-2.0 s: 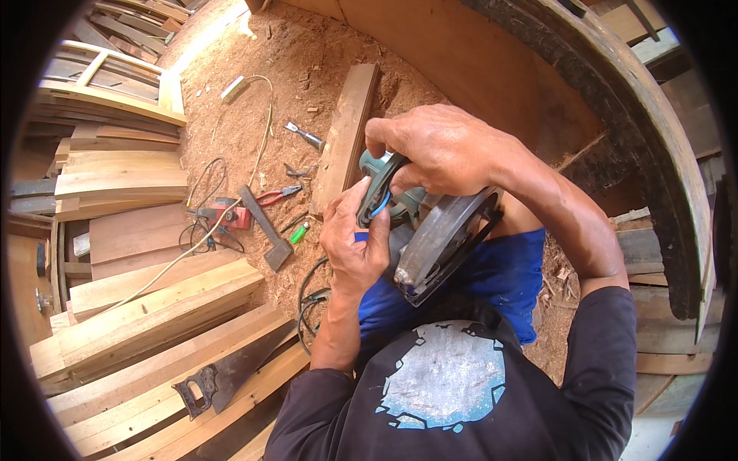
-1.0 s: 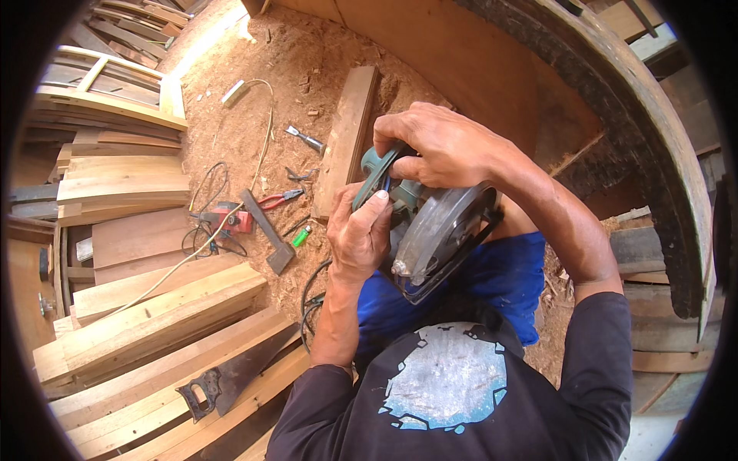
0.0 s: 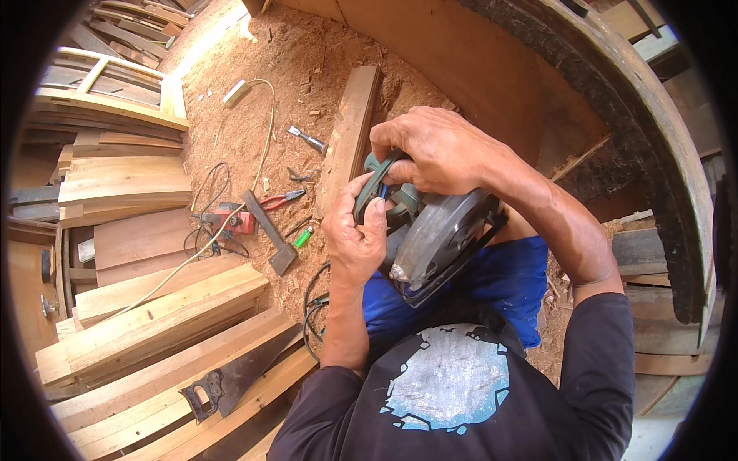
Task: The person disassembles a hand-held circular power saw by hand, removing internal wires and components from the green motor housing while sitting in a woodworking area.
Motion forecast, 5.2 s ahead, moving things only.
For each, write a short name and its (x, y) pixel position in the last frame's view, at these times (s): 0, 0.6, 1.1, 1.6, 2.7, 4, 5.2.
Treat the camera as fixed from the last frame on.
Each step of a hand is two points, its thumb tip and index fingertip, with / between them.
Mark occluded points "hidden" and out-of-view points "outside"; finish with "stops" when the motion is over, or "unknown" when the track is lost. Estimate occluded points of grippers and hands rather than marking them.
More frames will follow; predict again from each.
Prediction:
green and silver circular saw: (430, 229) (430, 221) (424, 225) (431, 219) (432, 213) (419, 221) (415, 219)
left hand: (383, 197)/(369, 173) (370, 181)/(361, 165) (360, 193)/(359, 173) (382, 184)/(381, 170) stops
right hand: (393, 177)/(392, 159) (386, 168)/(377, 152) (380, 174)/(376, 164) (407, 172)/(387, 154) (417, 155)/(427, 145) (426, 183)/(425, 185) (419, 178)/(406, 172)

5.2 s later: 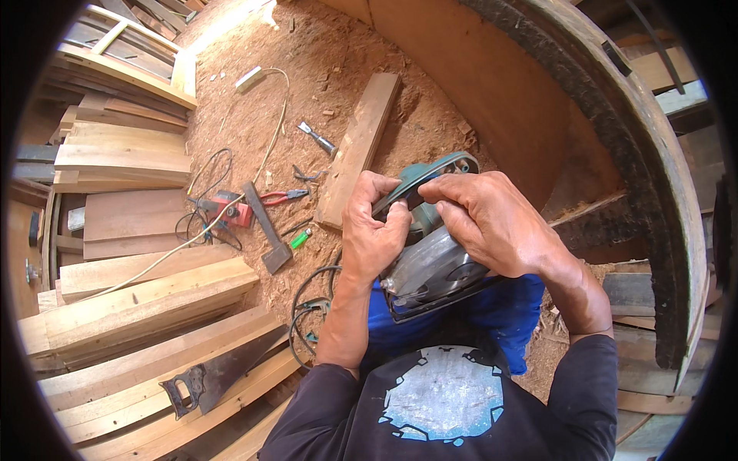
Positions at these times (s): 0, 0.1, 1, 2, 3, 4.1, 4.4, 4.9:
green and silver circular saw: (430, 245) (429, 246) (433, 245) (428, 250) (426, 252) (421, 258) (419, 262) (437, 245)
left hand: (398, 200)/(397, 190) (398, 201)/(398, 192) (400, 207)/(398, 198) (401, 214)/(402, 203) (398, 214)/(402, 202) (397, 248)/(397, 205) (397, 245)/(397, 208) (387, 208)/(385, 167)
right hand: (445, 208)/(430, 198) (443, 210)/(430, 198) (458, 206)/(441, 195) (452, 224)/(434, 212) (442, 227)/(423, 217) (430, 227)/(423, 211) (428, 234)/(425, 220) (417, 188)/(409, 178)

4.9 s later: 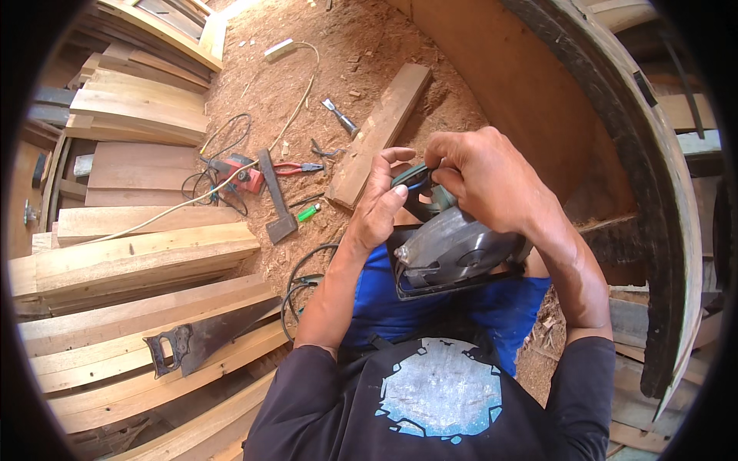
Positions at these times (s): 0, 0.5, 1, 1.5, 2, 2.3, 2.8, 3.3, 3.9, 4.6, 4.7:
green and silver circular saw: (452, 234) (451, 233) (457, 227) (464, 212) (440, 238) (470, 245) (470, 242) (468, 242) (469, 243) stops
left hand: (408, 190)/(411, 150) (404, 189)/(416, 167) (411, 182)/(401, 158) (412, 156)/(413, 139) (416, 172)/(428, 163) (442, 200)/(435, 174) (450, 204)/(464, 180) (446, 201)/(461, 183) (452, 181)/(459, 171) (456, 190)/(462, 181) (456, 191)/(462, 183)
right hand: (443, 174)/(436, 163) (437, 173)/(437, 163) (444, 159)/(451, 144) (440, 141)/(442, 133) (449, 164)/(460, 169) (491, 182)/(489, 183) (491, 182)/(486, 183) (482, 186)/(480, 181) (474, 189)/(477, 191) (474, 193)/(477, 194) (475, 191)/(473, 188)

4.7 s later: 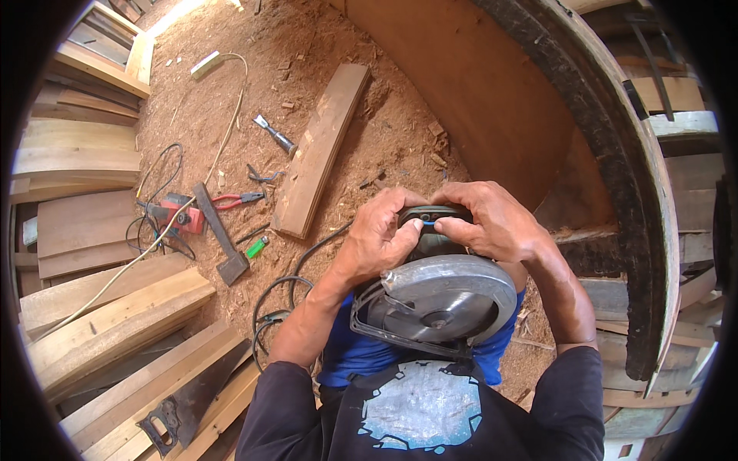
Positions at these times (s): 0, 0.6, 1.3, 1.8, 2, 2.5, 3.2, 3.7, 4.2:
left hand: (415, 222)/(420, 210) (415, 223)/(425, 209) (413, 230)/(405, 223) (412, 242)/(420, 230) (424, 249)/(414, 226) (422, 241)/(412, 228) (413, 235)/(414, 216) (414, 233)/(411, 207) (416, 231)/(412, 204)
right hand: (438, 226)/(435, 218) (447, 221)/(433, 206) (449, 228)/(443, 215) (455, 232)/(445, 217) (454, 232)/(444, 219) (457, 224)/(452, 199) (447, 230)/(448, 214) (458, 227)/(449, 212) (464, 240)/(446, 217)

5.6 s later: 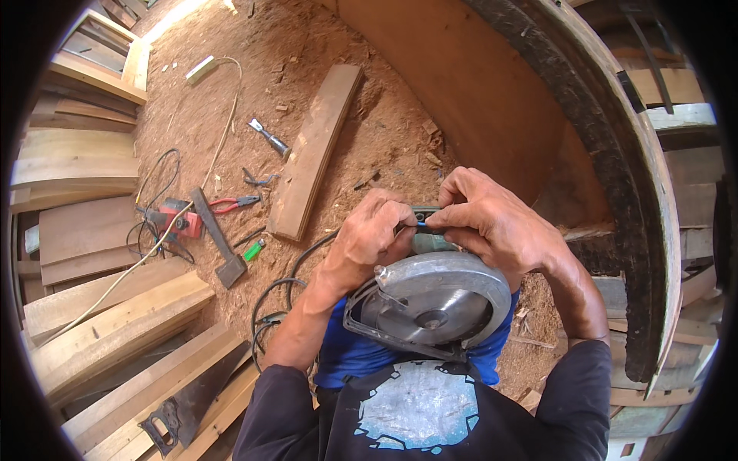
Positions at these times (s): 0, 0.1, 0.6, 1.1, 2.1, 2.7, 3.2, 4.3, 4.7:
left hand: (407, 230)/(409, 219) (405, 229)/(407, 217) (407, 233)/(411, 223) (409, 230)/(409, 221) (403, 235)/(412, 224) (410, 229)/(409, 216) (410, 224)/(415, 203) stops
right hand: (453, 239)/(435, 223) (450, 242)/(435, 225) (441, 236)/(442, 217) (440, 237)/(443, 218) (433, 233)/(435, 213) (428, 227)/(434, 203) (427, 223)/(432, 201) (445, 223)/(439, 209) (429, 225)/(433, 214)

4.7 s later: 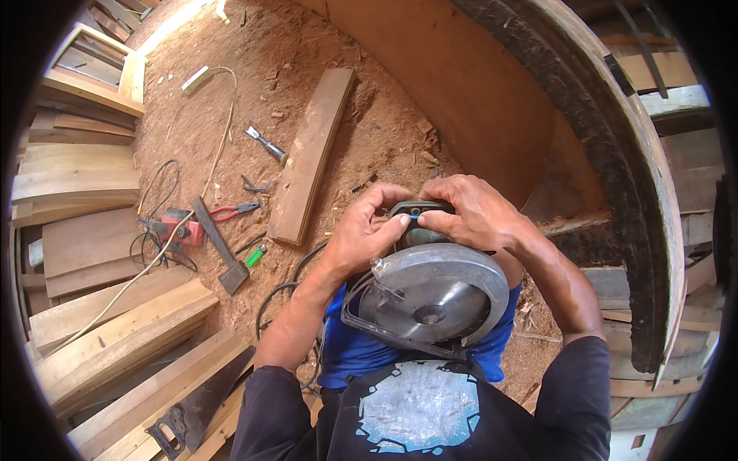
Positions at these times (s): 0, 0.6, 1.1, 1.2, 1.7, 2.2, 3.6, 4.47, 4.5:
left hand: (407, 221)/(411, 207) (407, 221)/(403, 197) (400, 227)/(410, 206) (403, 222)/(406, 205) (398, 227)/(399, 209) (401, 228)/(397, 214) (404, 226)/(400, 207) stops
right hand: (424, 222)/(428, 211) (430, 217)/(425, 216) (432, 219)/(426, 212) (429, 220)/(426, 215) (426, 227)/(426, 224) (415, 224)/(419, 207) (450, 225)/(444, 208) (440, 228)/(444, 216) (441, 228)/(444, 216)

